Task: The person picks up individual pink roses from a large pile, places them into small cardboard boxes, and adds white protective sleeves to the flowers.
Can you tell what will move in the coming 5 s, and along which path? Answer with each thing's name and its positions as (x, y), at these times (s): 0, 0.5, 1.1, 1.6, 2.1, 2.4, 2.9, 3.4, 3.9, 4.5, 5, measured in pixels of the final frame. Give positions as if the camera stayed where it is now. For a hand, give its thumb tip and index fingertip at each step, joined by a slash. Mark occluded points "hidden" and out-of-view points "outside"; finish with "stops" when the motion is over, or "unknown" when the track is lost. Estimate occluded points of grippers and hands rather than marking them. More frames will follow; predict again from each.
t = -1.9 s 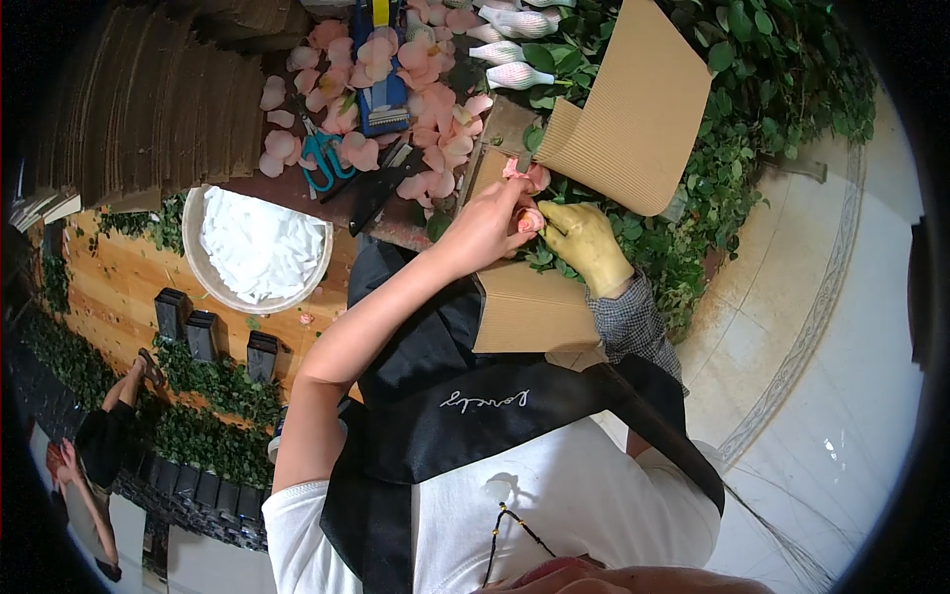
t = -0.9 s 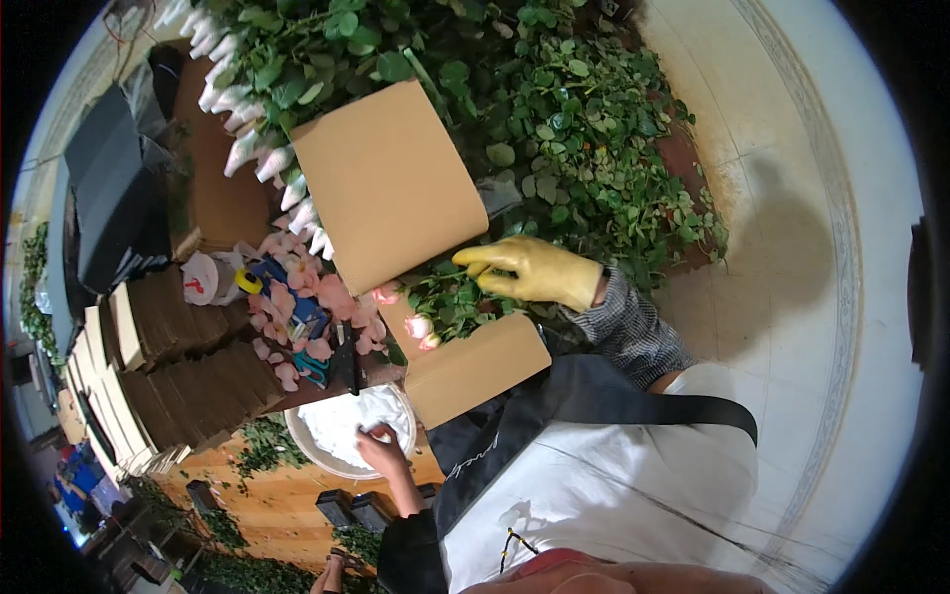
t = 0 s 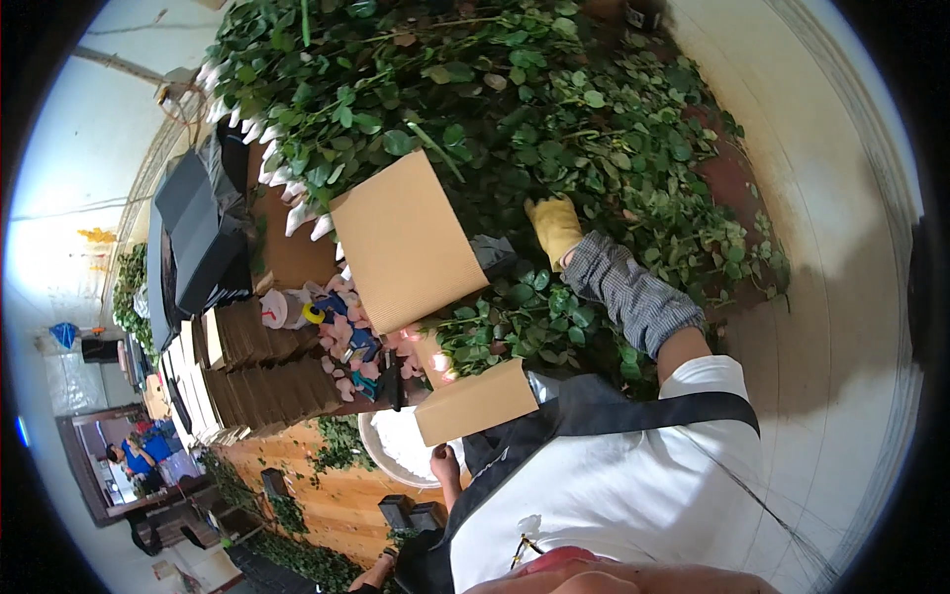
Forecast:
pink rose with leafy stem: hidden hidden (340, 116) (308, 154) (704, 29) (829, 140) (453, 295) (469, 341) (494, 335) (461, 345) (438, 363)
white mesh flower sleeve: hidden hidden hidden (252, 230) (832, 64) (683, 144) (368, 336) (380, 394) hidden hidden hidden
left hand: (446, 444)/(444, 444) (440, 428)/(437, 430) (440, 442)/(437, 439) (402, 427)/(400, 423) (396, 409)/(395, 404) (400, 408)/(398, 403) (394, 344)/(394, 325) (363, 404)/(359, 407) (409, 413)/(392, 387) (434, 365)/(409, 344) (455, 365)/(388, 348)
right hand: (539, 214)/(536, 211) (580, 138)/(576, 121) (375, 93)/(361, 79) (349, 109)/(340, 82) (629, 48)/(644, 38) (812, 142)/(822, 146) (587, 269)/(553, 254) (563, 320)/(529, 314) (586, 302)/(565, 292) (554, 300)/(524, 273) (455, 366)/(441, 350)

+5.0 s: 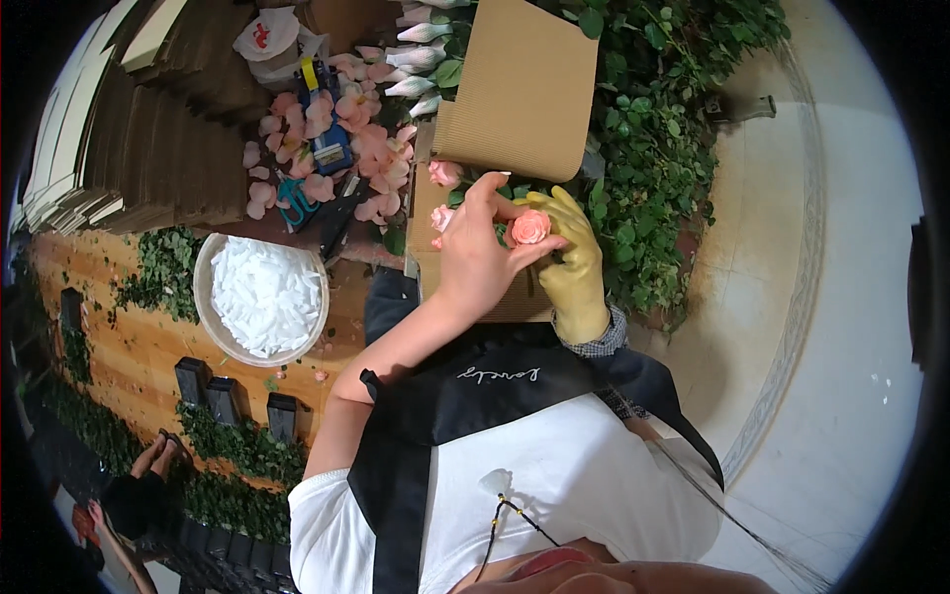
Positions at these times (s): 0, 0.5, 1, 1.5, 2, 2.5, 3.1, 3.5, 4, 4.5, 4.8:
pink rose with leafy stem: (530, 227) (572, 223) (560, 230) (549, 232) (544, 232) (524, 229) (531, 214) (486, 209) (464, 209) (451, 209) (446, 208)
left hand: (552, 241)/(500, 175) (546, 260)/(556, 241) (548, 255)/(543, 241) (529, 247)/(527, 228) (517, 242)/(520, 225) (452, 232)/(421, 183) (426, 228)/(415, 206) (417, 216)/(417, 215) (424, 228)/(417, 223) stops
right hand: (526, 240)/(529, 215) (549, 235)/(552, 206) (543, 242)/(546, 212) (544, 242)/(545, 212) (538, 243)/(541, 210) (519, 244)/(526, 208) (606, 229)/(584, 191) (527, 218)/(522, 202) (474, 215)/(484, 207) (460, 237)/(468, 213) (458, 250)/(471, 217)

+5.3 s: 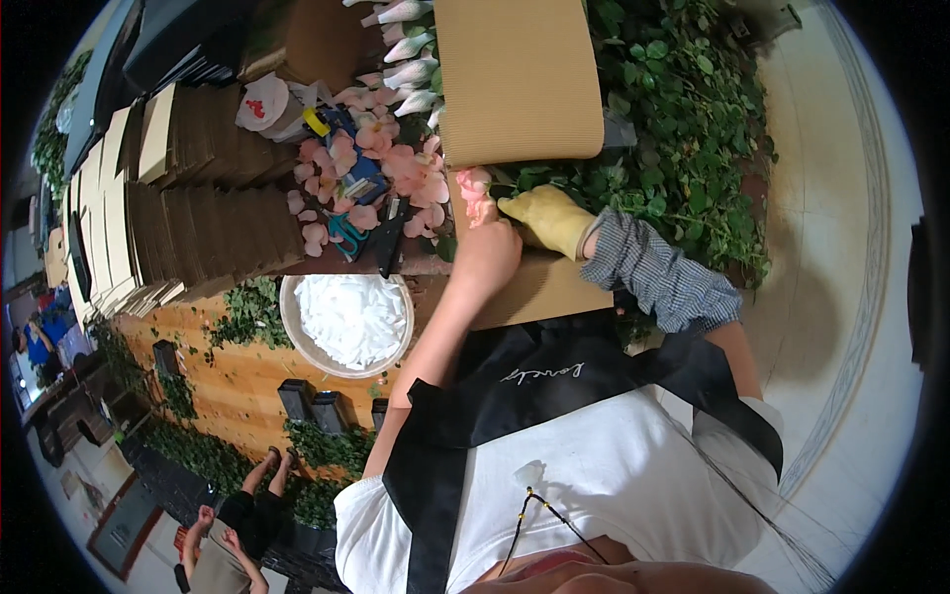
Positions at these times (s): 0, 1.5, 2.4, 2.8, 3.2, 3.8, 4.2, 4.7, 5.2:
corrugated cardboard wrapping sheet: (522, 126) (522, 126) (522, 126) (522, 126) (522, 126) (522, 126) (524, 116) (531, 235) (521, 213)
left hand: (515, 234)/(501, 243) (492, 202)/(472, 188) (491, 199)/(473, 183) (480, 198)/(469, 190) (453, 207)/(459, 206) (450, 198)/(448, 193) (488, 205)/(496, 214) (424, 220)/(425, 211) (140, 202)/(113, 232)
right hand: (509, 220)/(509, 209) (510, 188)/(509, 169) (501, 185)/(500, 169) (502, 200)/(498, 179) (503, 211)/(499, 181) (504, 207)/(496, 179) (588, 87)/(594, 66) (513, 207)/(486, 174) (517, 223)/(492, 179)

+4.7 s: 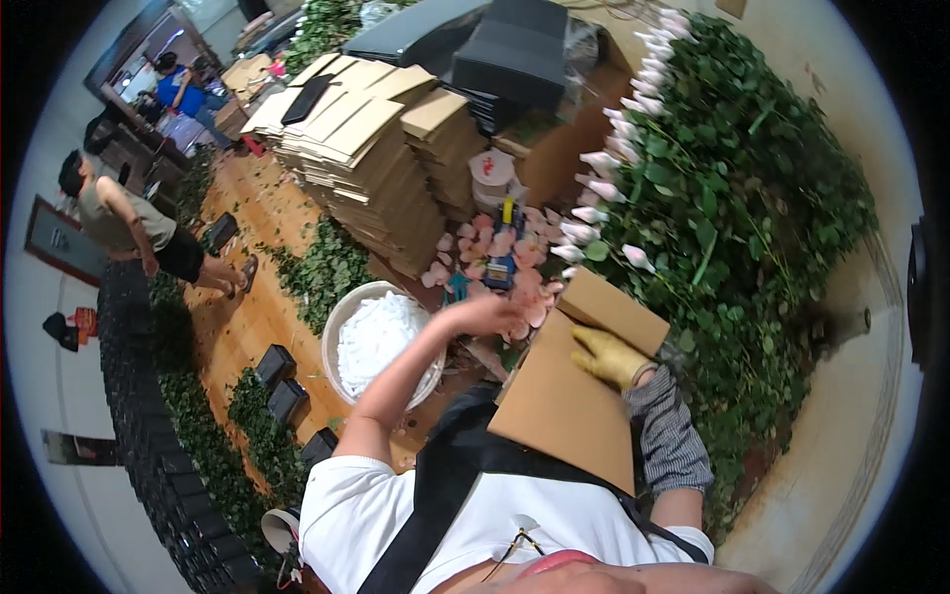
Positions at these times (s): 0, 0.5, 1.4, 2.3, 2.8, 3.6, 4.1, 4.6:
corrugated cardboard wrapping sheet: (572, 386) (574, 372) (567, 385) (585, 353) stops
small cardboard insert: (361, 131) (366, 119) (549, 344) (546, 345) (550, 346) (557, 339) (560, 341) (571, 331)
rose in white sleeve: (690, 287) (690, 287) (690, 287) (690, 287) (690, 287) (690, 287) (628, 305) (610, 358)
left hand: (517, 323)/(520, 320) (377, 133)/(341, 123) (546, 344)/(530, 345) (605, 472)/(628, 466) outside (552, 368)/(544, 361) (548, 378)/(543, 365) (536, 360)/(543, 350)
right hand: (574, 360)/(573, 328) (565, 378)/(572, 337) (573, 356)/(580, 339) (545, 374)/(567, 333) (548, 383)/(566, 340) (589, 359)/(585, 332) (661, 348)/(664, 339) (686, 418)/(673, 397)

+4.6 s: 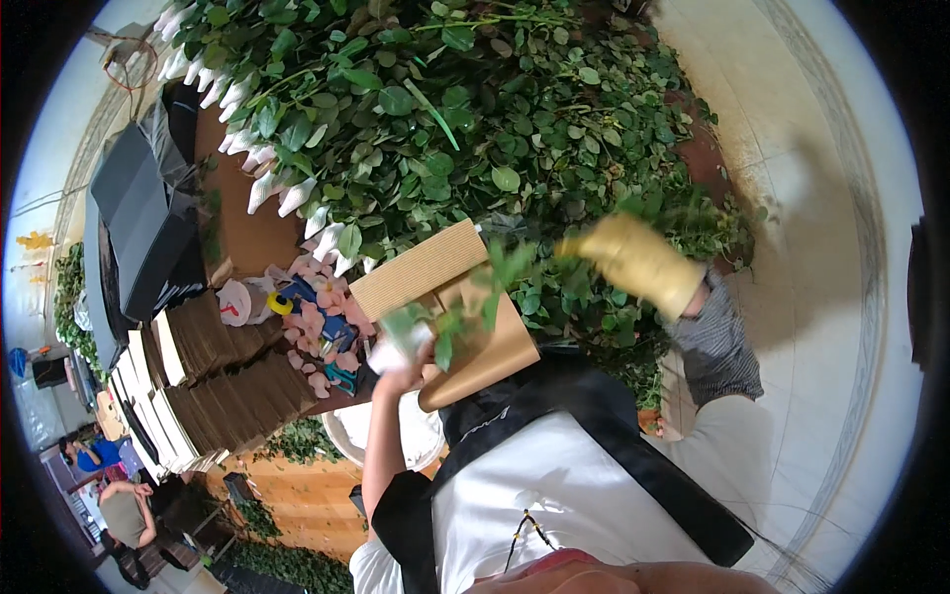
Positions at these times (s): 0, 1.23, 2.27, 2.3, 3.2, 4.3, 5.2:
rose in white sleeve: (468, 301) (489, 326) (489, 325) (491, 324) (495, 317) (474, 322) (501, 319)
rose in white sleeve: hidden hidden hidden hidden (430, 215) (462, 205) (432, 209)
left hand: (436, 347)/(433, 329) (450, 361)/(442, 340) (449, 357)/(437, 336) (449, 356)/(437, 335) (453, 351)/(442, 329) (439, 353)/(429, 340) (458, 349)/(445, 334)
right hand: (596, 248)/(561, 252) (519, 140)/(498, 134) (564, 198)/(553, 164) (565, 200)/(555, 167) (557, 173)/(556, 166) (499, 203)/(485, 189) (436, 49)/(422, 14)

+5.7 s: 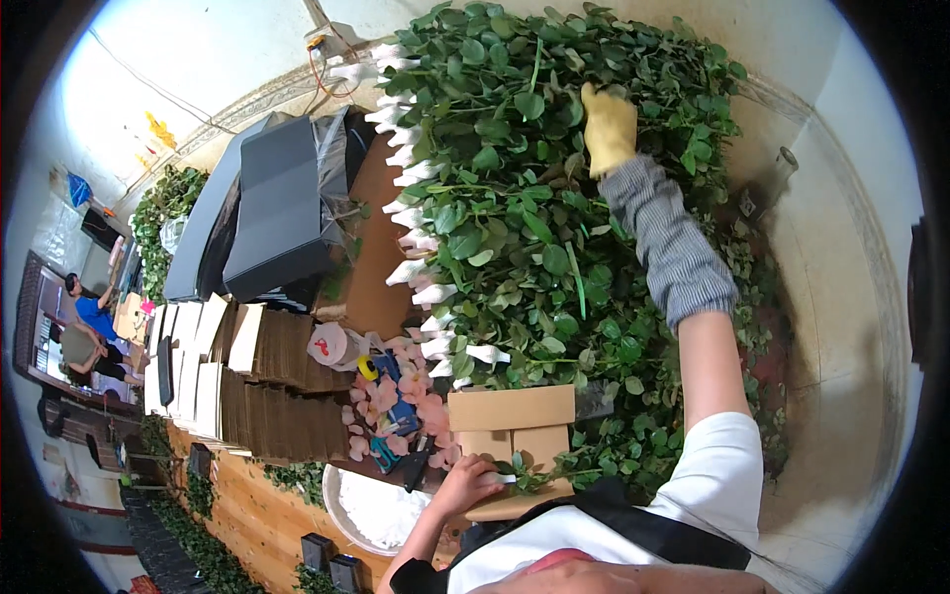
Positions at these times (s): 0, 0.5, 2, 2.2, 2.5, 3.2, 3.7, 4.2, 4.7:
rose in white sleeve: (468, 82) (542, 256) (544, 465) (541, 465) (543, 469) (550, 468) (546, 448) hidden hidden
rose in white sleeve: (497, 184) (497, 184) (497, 184) (501, 189) (518, 227) (570, 452) (564, 483) (566, 473) (565, 450)
left hand: (500, 486)/(494, 468) (503, 486)/(502, 462) (494, 474)/(501, 456) (494, 472)/(500, 455) (498, 473)/(501, 458) (491, 484)/(499, 462) (486, 473)/(500, 445) (489, 463)/(496, 448) (488, 473)/(490, 460)
right hand: (594, 111)/(590, 87) (736, 323)/(725, 289) (574, 214)/(571, 184) (563, 208)/(565, 198) (626, 275)/(618, 256) (672, 473)/(666, 460) (673, 488)/(664, 479) (671, 482)/(662, 473) (647, 459)/(651, 439)

